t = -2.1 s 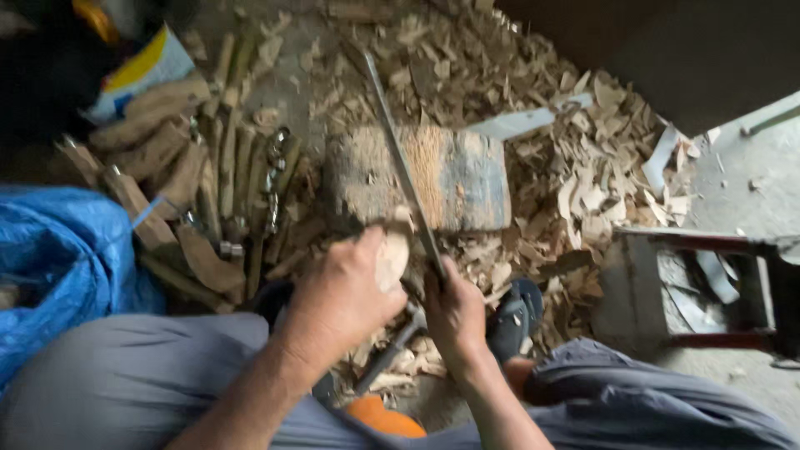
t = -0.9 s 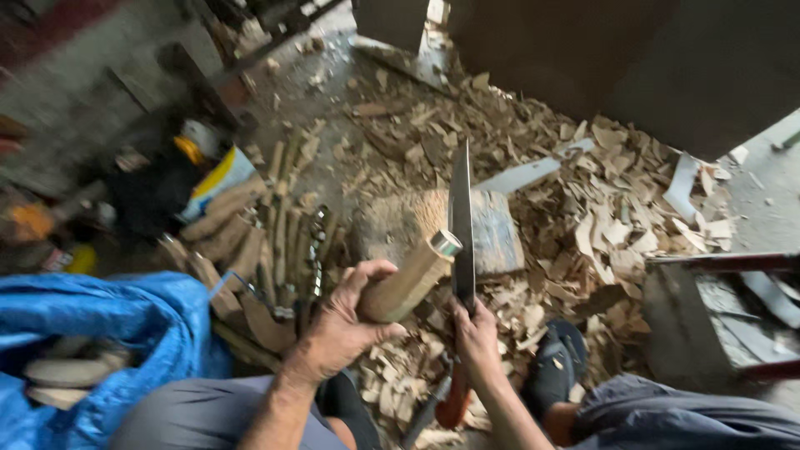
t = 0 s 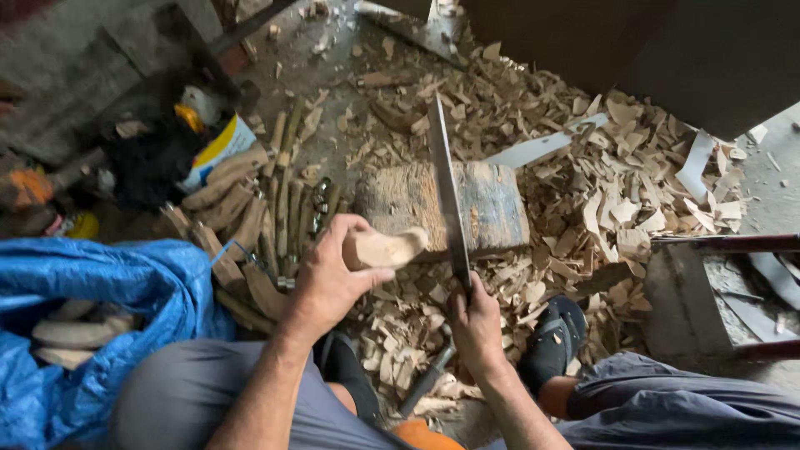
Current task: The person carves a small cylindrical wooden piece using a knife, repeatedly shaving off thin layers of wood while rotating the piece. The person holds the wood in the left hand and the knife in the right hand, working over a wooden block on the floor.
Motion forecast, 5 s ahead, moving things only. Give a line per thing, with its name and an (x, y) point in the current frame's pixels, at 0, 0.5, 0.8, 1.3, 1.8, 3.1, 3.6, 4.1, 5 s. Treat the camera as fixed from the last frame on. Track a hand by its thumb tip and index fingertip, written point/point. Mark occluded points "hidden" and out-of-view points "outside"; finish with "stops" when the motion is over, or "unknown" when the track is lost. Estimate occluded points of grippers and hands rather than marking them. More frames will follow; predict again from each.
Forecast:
carved wooden handle with metal ferrule: (382, 249) (383, 253) (380, 241) (381, 247) (376, 253) (374, 254) (367, 257) (350, 233) (366, 222)
long knife with reddish handle: (450, 200) (412, 191) (406, 188) (429, 248) (426, 215) (430, 257) (428, 212) (433, 216) (417, 196)
left hand: (388, 274)/(364, 230) (393, 267)/(367, 233) (394, 269)/(365, 235) (392, 261)/(360, 227) (391, 258)/(360, 224) (387, 265)/(356, 233) (377, 264)/(350, 226) (303, 229)/(319, 215) (382, 236)/(370, 211)
right hand: (456, 287)/(455, 282) (437, 303)/(437, 290) (443, 302)/(439, 290) (441, 295)/(439, 272) (444, 284)/(444, 274) (441, 289)/(436, 283) (436, 285)/(435, 274) (439, 288)/(439, 273) (438, 289)/(439, 286)

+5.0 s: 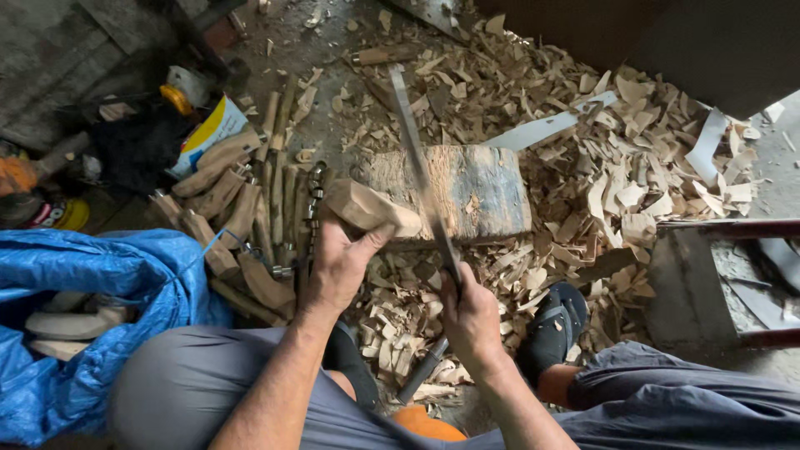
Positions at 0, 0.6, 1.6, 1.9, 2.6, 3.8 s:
carved wooden handle with metal ferrule: (371, 209) (370, 205) (363, 216) (355, 215) (358, 220) (358, 226)
long knife with reddish handle: (424, 181) (422, 167) (405, 184) (400, 194) (405, 200) (451, 196)
left hand: (387, 223)/(375, 198) (389, 234)/(370, 202) (383, 224)/(373, 205) (384, 228)/(361, 195) (386, 236)/(358, 197) (318, 220)/(331, 203)
right hand: (446, 277)/(447, 274) (450, 283)/(443, 264) (433, 272)/(431, 267) (435, 272)/(433, 260) (435, 272)/(431, 262) (451, 274)/(447, 274)

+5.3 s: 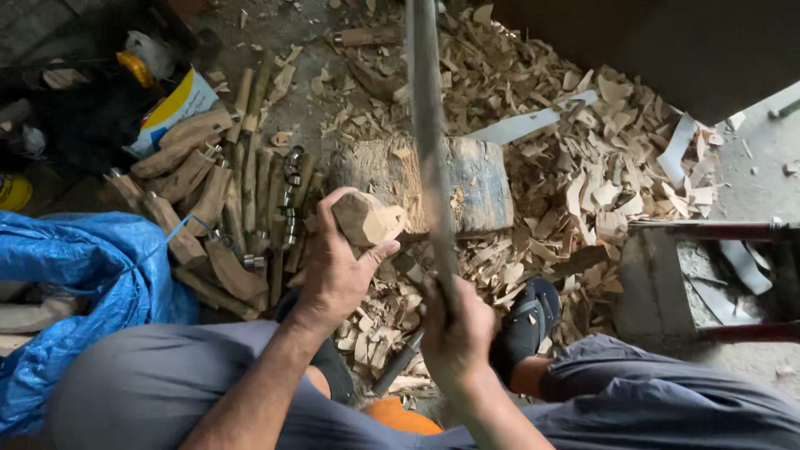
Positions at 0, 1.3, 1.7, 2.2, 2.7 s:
long knife with reddish handle: (432, 162) (402, 187) (393, 180) stops
left hand: (391, 246)/(350, 192) (402, 243)/(358, 191) (399, 240)/(356, 190) (404, 236)/(357, 183) (399, 241)/(352, 188)
right hand: (433, 289)/(430, 280) (419, 278)/(420, 267) (416, 267)/(415, 245) (421, 256)/(419, 242) (419, 255)/(419, 246)

